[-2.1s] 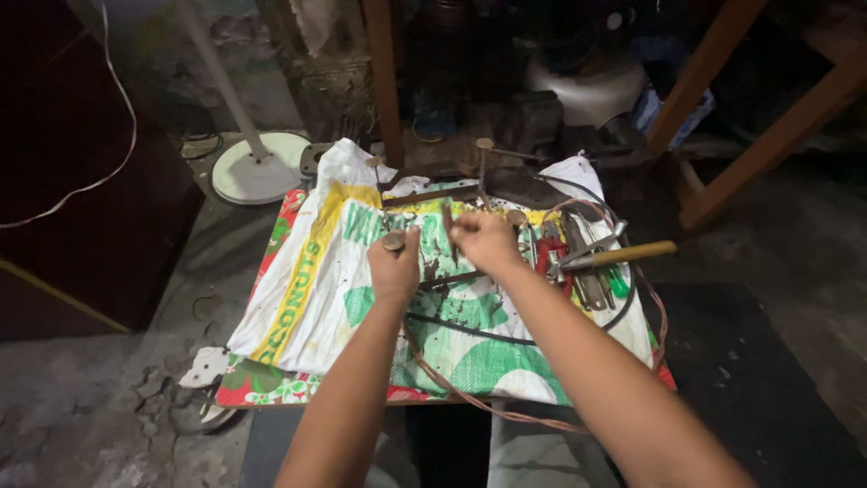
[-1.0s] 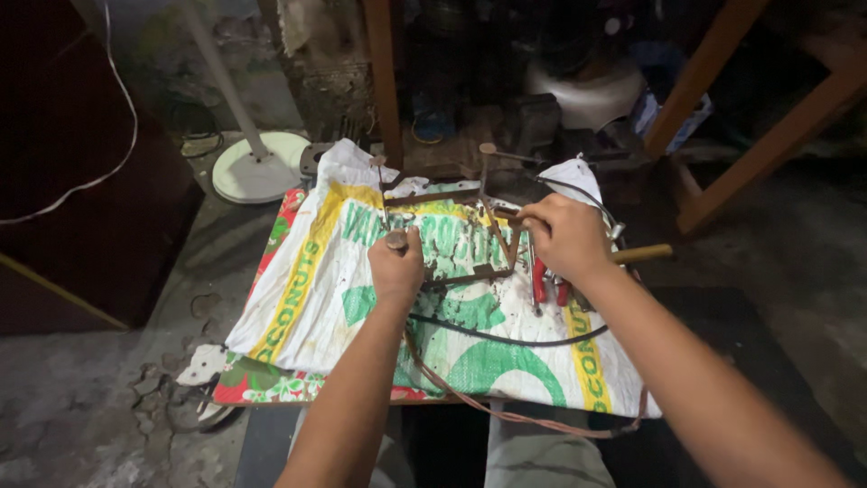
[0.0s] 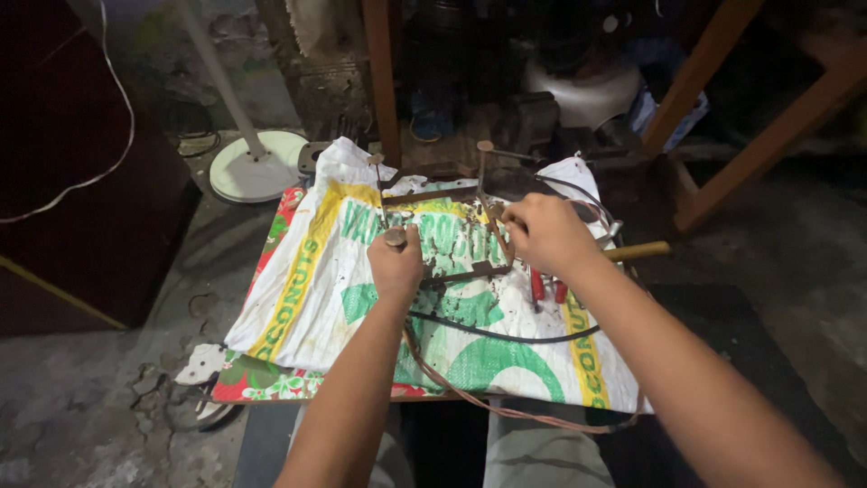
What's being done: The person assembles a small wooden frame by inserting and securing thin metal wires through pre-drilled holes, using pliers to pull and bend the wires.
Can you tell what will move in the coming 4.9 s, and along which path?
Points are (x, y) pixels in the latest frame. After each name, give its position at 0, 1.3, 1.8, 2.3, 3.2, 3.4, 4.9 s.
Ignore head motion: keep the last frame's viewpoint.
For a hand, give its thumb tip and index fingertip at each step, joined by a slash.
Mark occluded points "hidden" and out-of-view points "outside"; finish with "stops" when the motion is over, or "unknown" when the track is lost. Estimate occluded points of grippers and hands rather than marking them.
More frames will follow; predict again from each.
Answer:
right hand: (511, 225)/(507, 220) (495, 269)/(511, 207) (517, 252)/(517, 209) (511, 253)/(517, 209) (509, 214)/(510, 190) (520, 246)/(520, 212) (487, 223)/(511, 194)

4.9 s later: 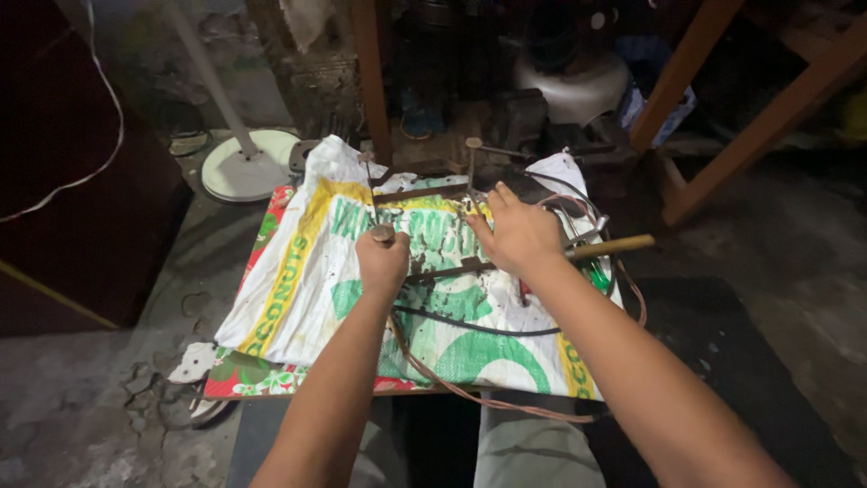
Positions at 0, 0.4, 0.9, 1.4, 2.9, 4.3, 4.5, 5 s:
left hand: (401, 234)/(398, 245) (399, 235)/(396, 246) (400, 237)/(397, 248) (399, 236)/(396, 247) (399, 233)/(395, 246) (480, 265)/(452, 232) (416, 228)/(398, 196) (403, 238)/(392, 231)
right hand: (470, 218)/(494, 189) (491, 256)/(500, 203) (482, 227)/(479, 197) (475, 208)/(475, 191) (486, 224)/(489, 191) (493, 222)/(488, 211) (477, 236)/(473, 225) (504, 230)/(483, 212)

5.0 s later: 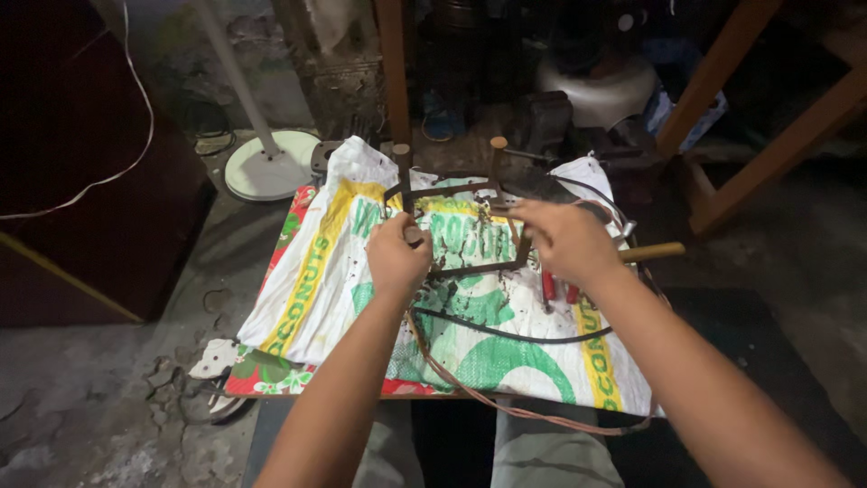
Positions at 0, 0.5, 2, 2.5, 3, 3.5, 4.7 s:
left hand: (426, 237)/(415, 230) (420, 255)/(433, 247) stops
right hand: (530, 232)/(509, 213) (511, 268)/(524, 206) (515, 221)/(514, 193) (511, 215)/(527, 212) (500, 229)/(503, 197) (483, 208)/(503, 219) (508, 227)/(522, 182)

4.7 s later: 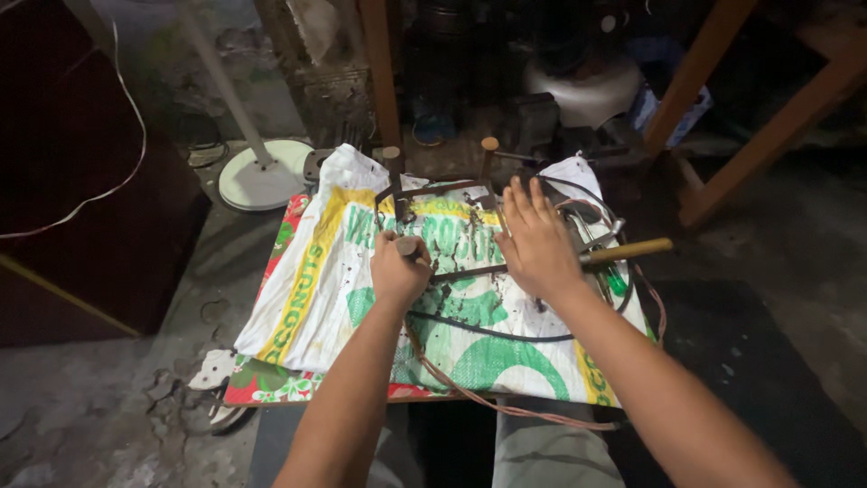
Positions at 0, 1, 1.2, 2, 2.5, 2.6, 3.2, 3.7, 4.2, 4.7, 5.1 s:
right hand: (498, 234)/(510, 190) (479, 215)/(499, 191) (483, 194)/(505, 219) (479, 209)/(505, 234) (481, 230)/(491, 199) (481, 231)/(499, 222) (494, 223)/(499, 193) (487, 210)/(491, 208) (481, 204)/(500, 213) (488, 216)/(501, 192) (494, 225)/(500, 233)

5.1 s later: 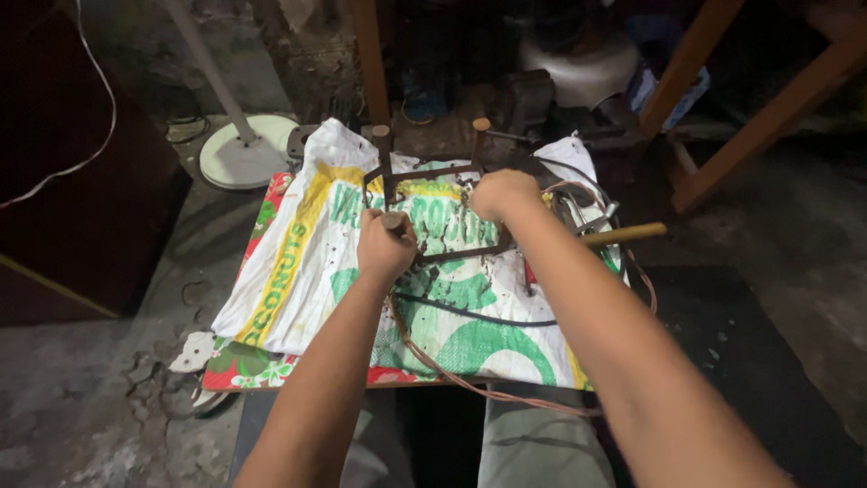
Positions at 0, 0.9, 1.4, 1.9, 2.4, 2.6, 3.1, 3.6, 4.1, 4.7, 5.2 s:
rusty four-legged metal frame: (435, 214) (437, 217) (435, 214) (434, 214) (438, 217) (438, 216) (429, 206) (416, 213) stops
left hand: (404, 239)/(408, 238) (405, 236)/(410, 235) (400, 241)/(406, 241) (405, 242)/(410, 239) (413, 254)/(409, 243) (401, 269)/(393, 241) (441, 246)/(408, 254) (488, 242)/(476, 230) (453, 269)/(431, 261) (463, 252)/(447, 246) (446, 250)/(437, 248)
right hand: (483, 204)/(489, 212) (480, 184)/(491, 170) (474, 194)/(493, 209) (494, 217)/(463, 205) (535, 206)/(529, 200) (534, 208)/(530, 205) (532, 207)/(529, 205) (528, 209)/(525, 205) (542, 215)/(525, 204) (544, 226)/(536, 191) (541, 229)/(524, 198)

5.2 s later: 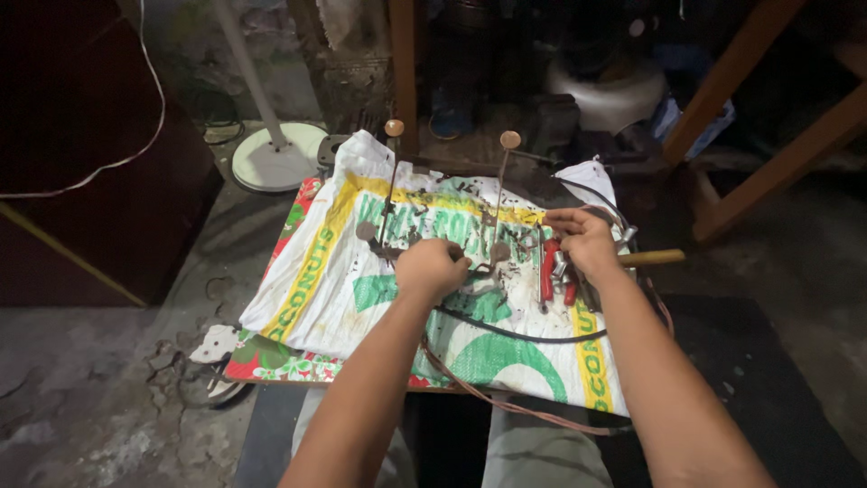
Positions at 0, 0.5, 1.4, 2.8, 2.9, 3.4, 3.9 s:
left hand: (470, 264)/(461, 261) (472, 256)/(461, 258) (473, 261)/(461, 262) (485, 276)/(463, 267) stops
right hand: (565, 249)/(549, 217) (559, 250)/(542, 226) (559, 236)/(555, 226) (494, 217)/(496, 212) (491, 213)/(496, 207) (499, 225)/(503, 219) (487, 202)/(492, 198)

